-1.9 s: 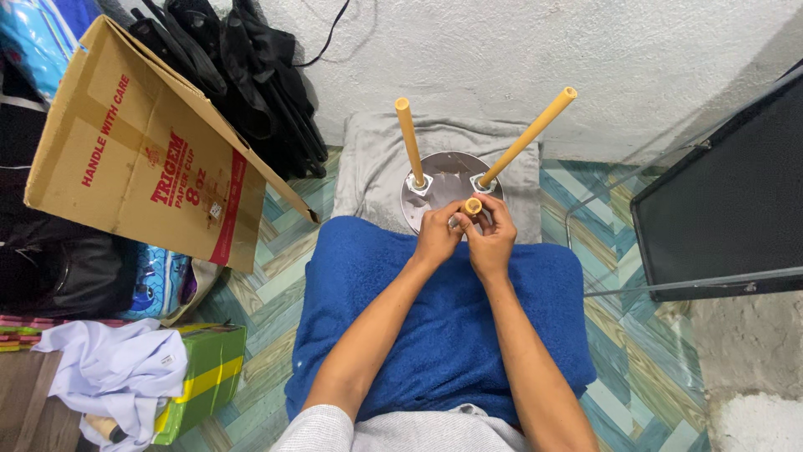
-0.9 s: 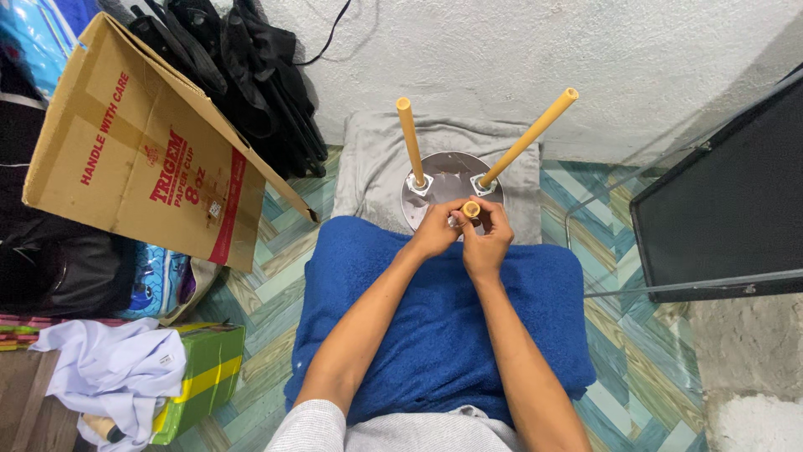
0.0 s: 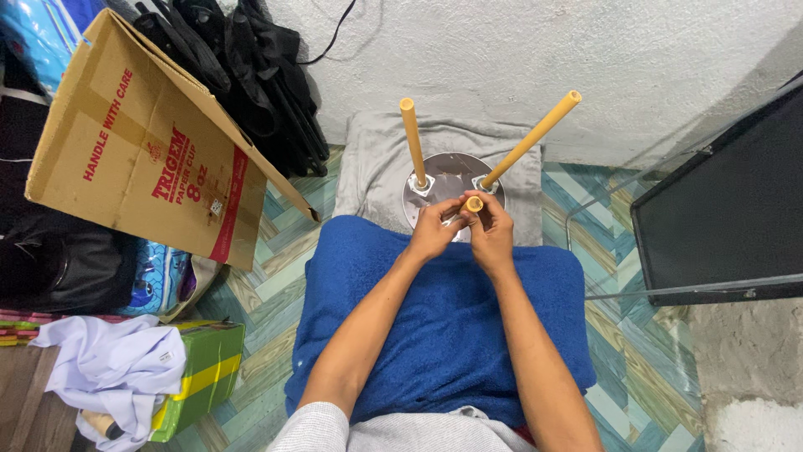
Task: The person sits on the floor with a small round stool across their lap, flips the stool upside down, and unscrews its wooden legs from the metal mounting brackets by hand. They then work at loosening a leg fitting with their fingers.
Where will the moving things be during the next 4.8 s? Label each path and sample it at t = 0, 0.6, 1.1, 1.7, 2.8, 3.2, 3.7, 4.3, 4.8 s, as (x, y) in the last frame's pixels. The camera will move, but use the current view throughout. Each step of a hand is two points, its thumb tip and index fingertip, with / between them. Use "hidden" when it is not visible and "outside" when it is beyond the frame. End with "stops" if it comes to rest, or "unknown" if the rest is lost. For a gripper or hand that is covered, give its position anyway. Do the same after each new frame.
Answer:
right hand: (461, 209)/(465, 193) (464, 212)/(470, 193) (463, 213)/(484, 195) (470, 210)/(485, 195) (464, 206)/(468, 187) (461, 212)/(472, 186) (468, 209)/(481, 192) (470, 213)/(473, 192) (460, 217)/(467, 190)

